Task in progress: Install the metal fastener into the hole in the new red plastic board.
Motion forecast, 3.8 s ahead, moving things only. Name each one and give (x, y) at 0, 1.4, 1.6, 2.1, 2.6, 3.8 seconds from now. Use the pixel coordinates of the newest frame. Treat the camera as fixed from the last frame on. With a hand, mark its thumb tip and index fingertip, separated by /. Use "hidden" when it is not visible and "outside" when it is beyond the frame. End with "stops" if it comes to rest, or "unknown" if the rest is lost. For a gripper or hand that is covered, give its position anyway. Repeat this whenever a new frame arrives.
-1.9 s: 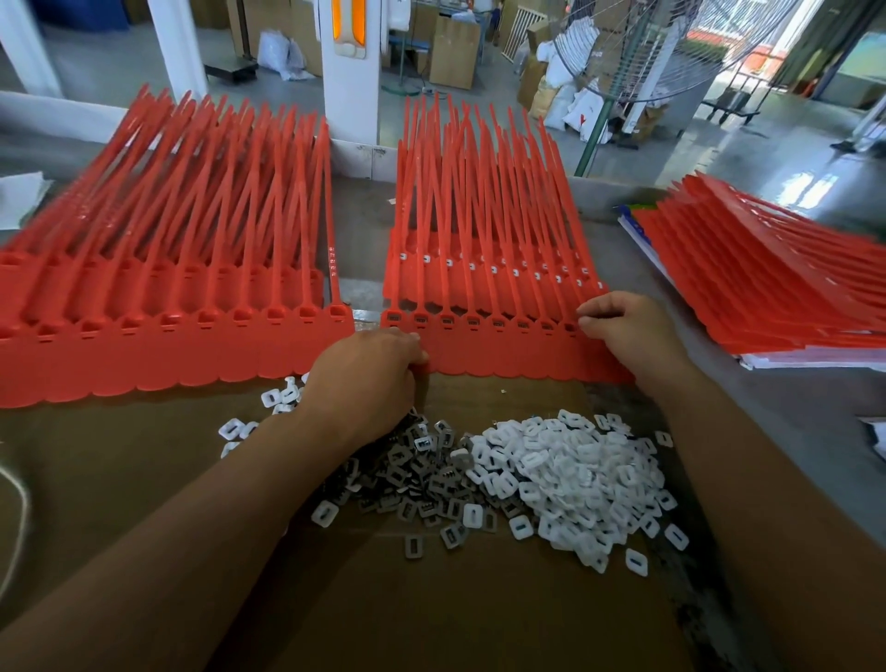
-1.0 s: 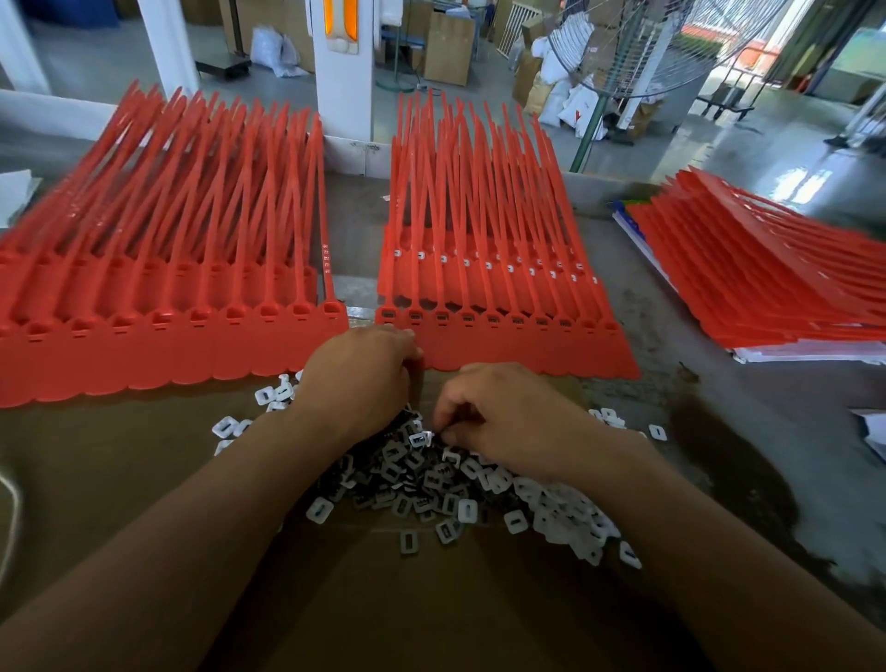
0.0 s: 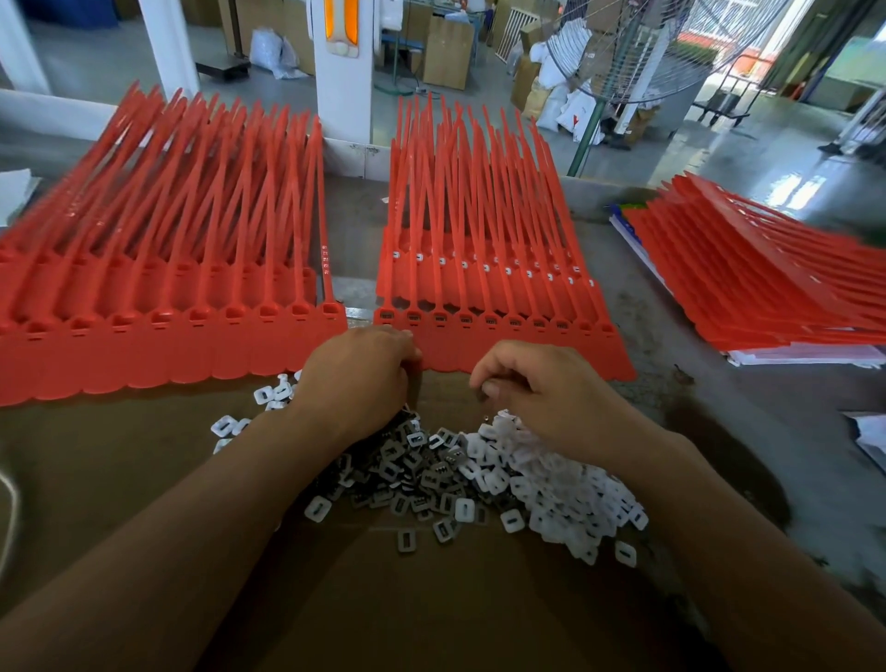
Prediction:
small metal fastener: (483, 395) (583, 325) (582, 322) (579, 318) hidden hidden
small metal fastener: (438, 439) (438, 439) (438, 439) (438, 439) (438, 439) (531, 324)
right hand: (480, 381)/(463, 390) (582, 321)/(570, 320) (578, 323)/(578, 313) (574, 316)/(574, 305) (429, 423)/(414, 413) (528, 319)/(516, 315)

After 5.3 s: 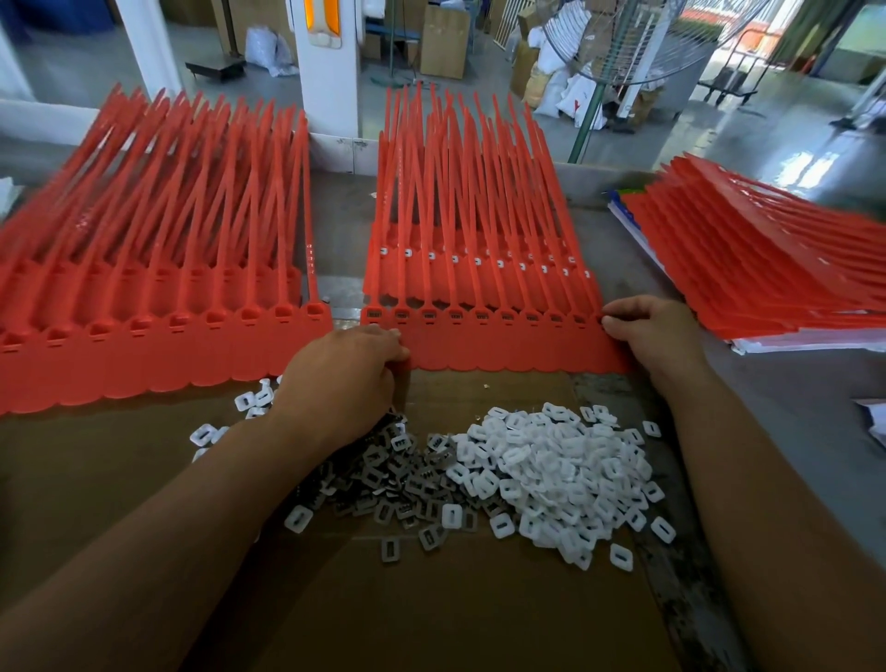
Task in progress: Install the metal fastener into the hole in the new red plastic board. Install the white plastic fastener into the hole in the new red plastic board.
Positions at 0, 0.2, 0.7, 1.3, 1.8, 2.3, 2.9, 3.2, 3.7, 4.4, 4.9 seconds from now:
white plastic fastener: hidden hidden hidden (492, 428) (494, 395) (487, 359) (376, 309) stops
left hand: (376, 356)/(412, 333) (379, 354)/(414, 335) (375, 361)/(412, 335) (376, 362)/(413, 334) (376, 363)/(413, 336) (381, 355)/(414, 338) (377, 366)/(413, 350) (378, 366)/(411, 355) (378, 366)/(413, 352) stops
right hand: (597, 320)/(594, 307) (602, 317)/(597, 306) (532, 336)/(528, 334) (474, 418)/(488, 410) (479, 387)/(465, 393) (477, 351)/(473, 354) (374, 303)/(366, 299) (371, 309)/(365, 306) (377, 307)/(367, 317) (380, 307)/(380, 295) (372, 308)/(386, 295)

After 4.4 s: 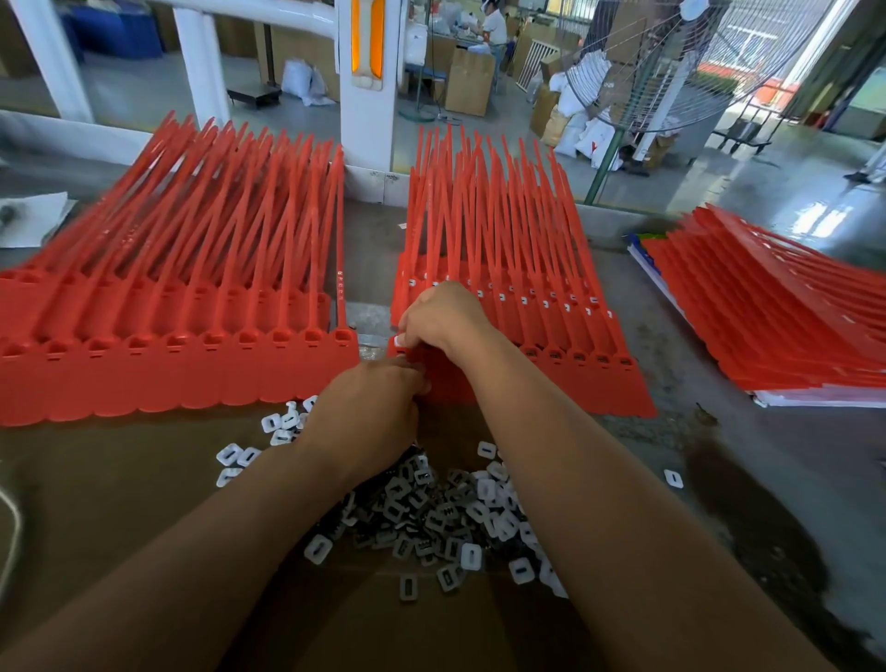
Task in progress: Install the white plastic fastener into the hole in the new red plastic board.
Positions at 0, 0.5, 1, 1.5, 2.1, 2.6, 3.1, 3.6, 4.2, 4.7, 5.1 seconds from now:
white plastic fastener: (486, 450) (486, 450) (486, 450) (486, 450) (482, 451) (460, 392) (441, 340) (430, 343) stops
right hand: (403, 334)/(404, 323) (395, 335)/(409, 323) (398, 331)/(409, 313) (449, 375)/(448, 376) (473, 446)/(458, 438) (477, 410)/(475, 419) (437, 334)/(427, 339) (424, 335)/(417, 337) (428, 332)/(426, 333) (415, 343)/(437, 323) (419, 338)/(431, 340)

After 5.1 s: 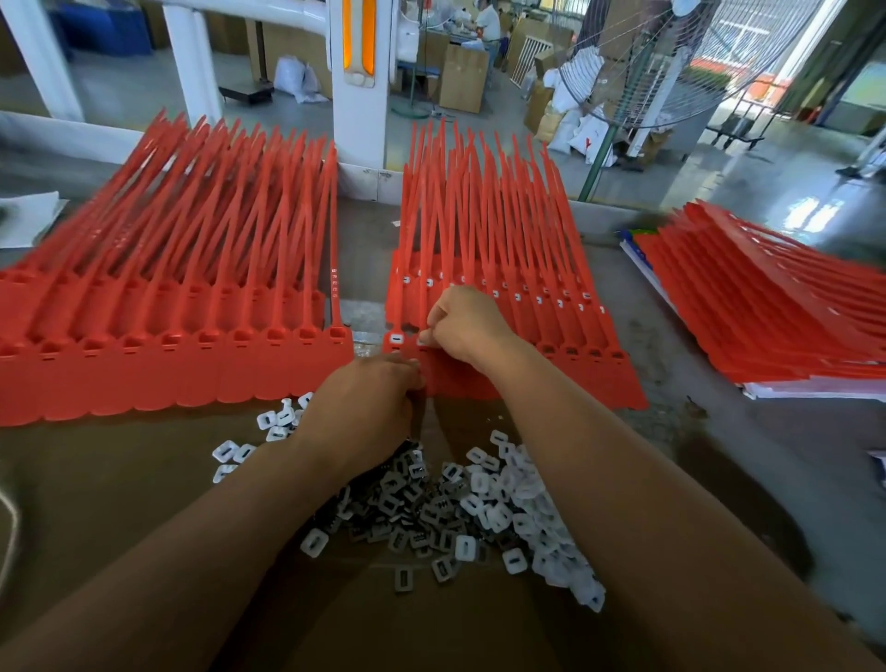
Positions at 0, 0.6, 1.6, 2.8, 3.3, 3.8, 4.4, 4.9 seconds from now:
white plastic fastener: hidden hidden (504, 413) (450, 339) stops
left hand: (395, 393)/(422, 386) (397, 381)/(431, 363) (397, 382)/(428, 368) (396, 388)/(425, 380) (398, 389)/(427, 379) (396, 391)/(426, 381) (398, 389)/(429, 375) (399, 382)/(433, 362)
right hand: (414, 335)/(425, 337) (468, 400)/(470, 403) (487, 428)/(501, 407) (451, 326)/(441, 332) (444, 334)/(438, 340) (449, 340)/(453, 342) (447, 334)/(452, 324) (476, 410)/(474, 404)

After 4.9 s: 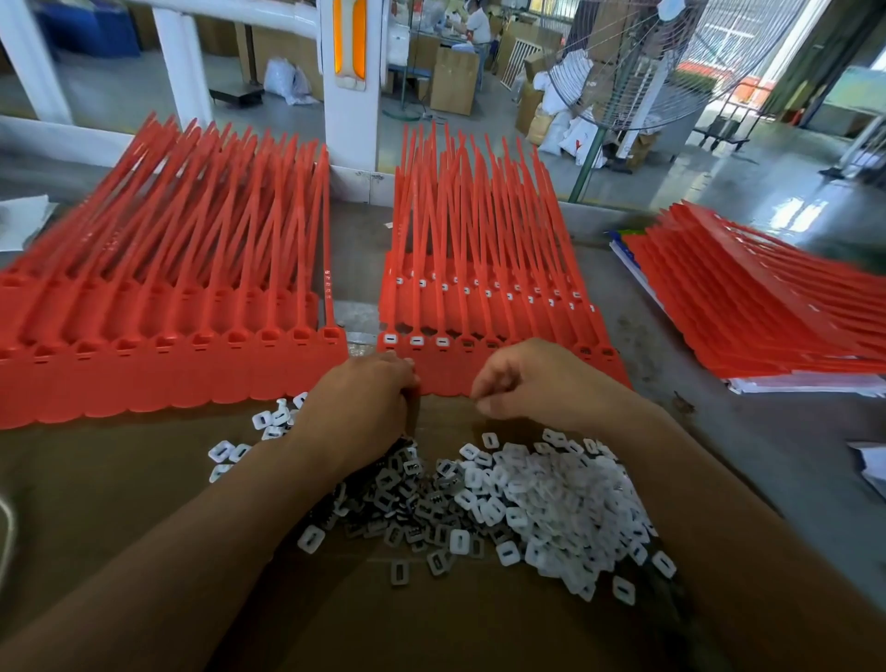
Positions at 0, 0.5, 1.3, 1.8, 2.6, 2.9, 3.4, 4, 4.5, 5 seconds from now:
white plastic fastener: (490, 441) (485, 444) (486, 345) (466, 339) stops
white plastic fastener: hidden hidden hidden hidden hidden hidden hidden (550, 439) (556, 414) (507, 337)
right hand: (467, 408)/(465, 403) (468, 442)/(475, 435) (478, 343)/(475, 338) (462, 333)/(456, 330) (459, 347)/(459, 333) (467, 347)/(461, 334) (478, 341)/(470, 329) (545, 449)/(544, 434) (545, 421)/(547, 410) (504, 332)/(495, 328)

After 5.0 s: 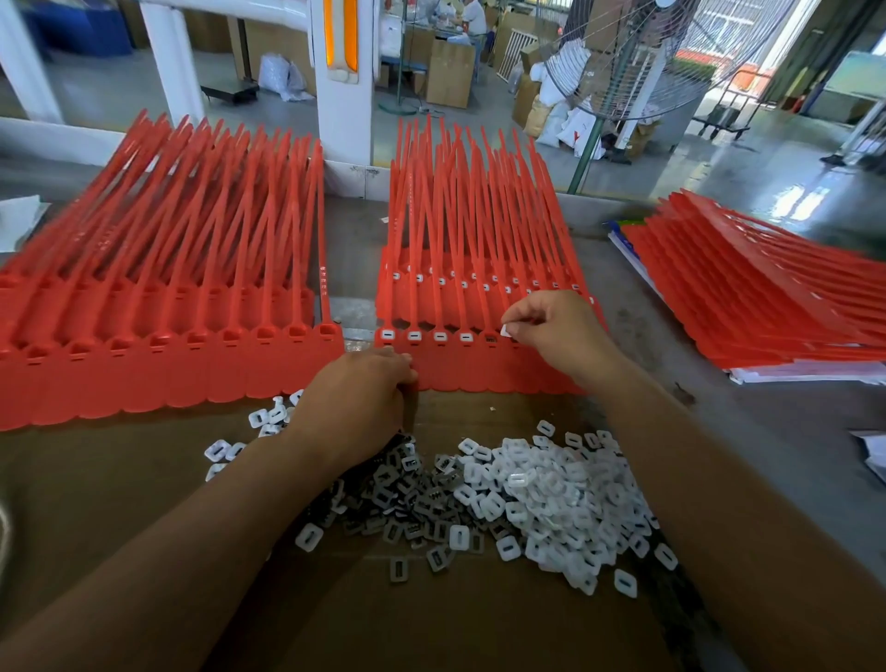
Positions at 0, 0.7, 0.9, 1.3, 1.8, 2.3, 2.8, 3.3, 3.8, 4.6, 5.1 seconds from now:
white plastic fastener: (507, 330) (492, 340) (491, 339) (490, 340) (489, 339) stops
white plastic fastener: (545, 428) (545, 428) (545, 428) (545, 428) (545, 428) (545, 428) (540, 427) (537, 414) (516, 332) (508, 338) (506, 339)
left hand: (386, 378)/(418, 365) (390, 380)/(421, 364) (389, 381)/(420, 368) (388, 378)/(419, 363) (385, 376)/(419, 357) (380, 375)/(411, 350) stops
right hand: (503, 325)/(494, 320) (487, 336)/(482, 336) (485, 338)/(483, 334) (482, 339)/(493, 330) (483, 331)/(491, 328) (498, 349)/(500, 349) (529, 426)/(527, 421) (541, 407)/(524, 412) (522, 325)/(509, 320) (509, 332)/(498, 329) (509, 333)/(505, 332)

